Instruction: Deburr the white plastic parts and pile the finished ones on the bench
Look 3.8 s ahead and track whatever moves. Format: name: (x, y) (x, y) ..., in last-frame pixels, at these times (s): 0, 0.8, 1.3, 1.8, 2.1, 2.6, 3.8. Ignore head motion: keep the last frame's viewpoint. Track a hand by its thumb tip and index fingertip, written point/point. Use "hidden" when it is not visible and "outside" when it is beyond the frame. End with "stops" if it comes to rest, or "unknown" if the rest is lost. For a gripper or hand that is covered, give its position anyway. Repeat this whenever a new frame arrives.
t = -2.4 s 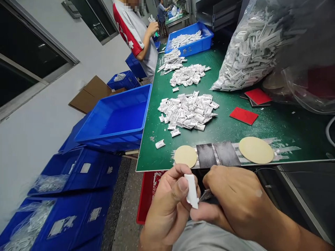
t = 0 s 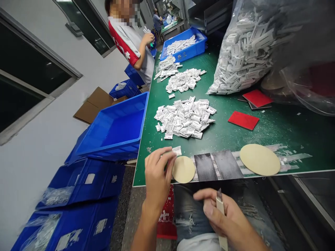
metal deburring knife: (221, 213) (187, 231) (194, 236) (198, 222) (198, 221) (194, 221) (206, 218)
white plastic part: (177, 151) (168, 218) (172, 222) (177, 203) (178, 209) (178, 213) (183, 211)
left hand: (176, 160)/(180, 157) (165, 217)/(169, 215) (148, 214)/(143, 210) (176, 198)/(180, 195) (181, 202)/(181, 198) (181, 207)/(181, 204) (184, 208)/(185, 204)
right hand: (204, 203)/(195, 199) (171, 226)/(167, 226) (176, 232)/(171, 227) (186, 226)/(183, 207) (187, 233)/(193, 212) (178, 229)/(203, 222) (190, 215)/(193, 236)

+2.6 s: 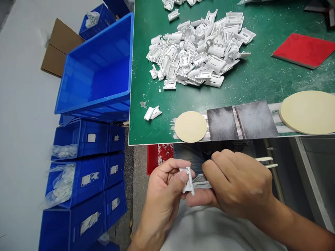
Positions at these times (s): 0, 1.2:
metal deburring knife: (205, 184) (221, 182)
right hand: (187, 195)/(215, 183) (202, 179)/(202, 195)

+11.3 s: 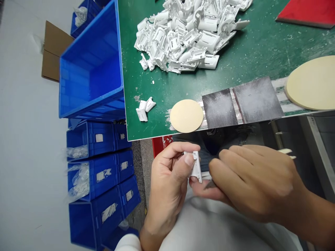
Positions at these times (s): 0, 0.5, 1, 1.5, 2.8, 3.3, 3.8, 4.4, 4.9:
metal deburring knife: (209, 183) (223, 172) (196, 178) (193, 175) (220, 160) (231, 168) (234, 172) (194, 178) (218, 164)
white plastic part: (195, 166) (191, 165) (182, 177) (180, 172) hidden hidden hidden hidden hidden
white plastic part: hidden hidden hidden hidden hidden (130, 64) (198, 138) (182, 166) (193, 155)
left hand: (193, 150)/(195, 148) (185, 158)/(186, 153) (173, 164)/(181, 165) (173, 158)/(180, 162) (112, 108)/(106, 96) (138, 81)/(136, 74) (193, 143)/(202, 146) (172, 168)/(178, 160) (146, 165)/(149, 161)
right hand: (196, 192)/(226, 185) (199, 168)/(201, 181) (181, 200)/(197, 172) (182, 193)/(199, 179) (204, 174)/(200, 152) (218, 157)/(208, 148) (202, 152)/(191, 140) (184, 172)/(183, 167) (192, 161)/(195, 161)

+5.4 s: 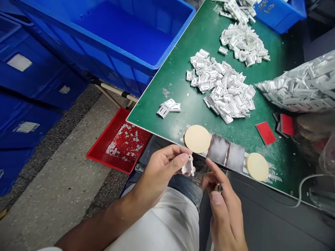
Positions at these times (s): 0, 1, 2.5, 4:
metal deburring knife: (219, 188) (204, 180) (200, 178) (299, 172)
white plastic part: (188, 165) (200, 172) (203, 176) (181, 115)
left hand: (192, 156)/(193, 155) (200, 164)/(200, 163) (201, 162)/(197, 167) (190, 113)/(183, 101)
right hand: (208, 189)/(205, 164) (193, 189)/(208, 190) (190, 189)/(201, 182) (292, 173)/(295, 172)

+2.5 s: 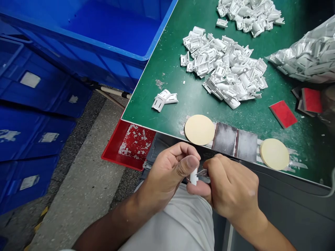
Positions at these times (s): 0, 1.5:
metal deburring knife: (203, 173) (330, 156)
white plastic part: (194, 174) (176, 106)
left hand: (200, 155)/(197, 162) (186, 103)/(178, 91)
right hand: (190, 187)/(206, 177) (321, 159)/(324, 157)

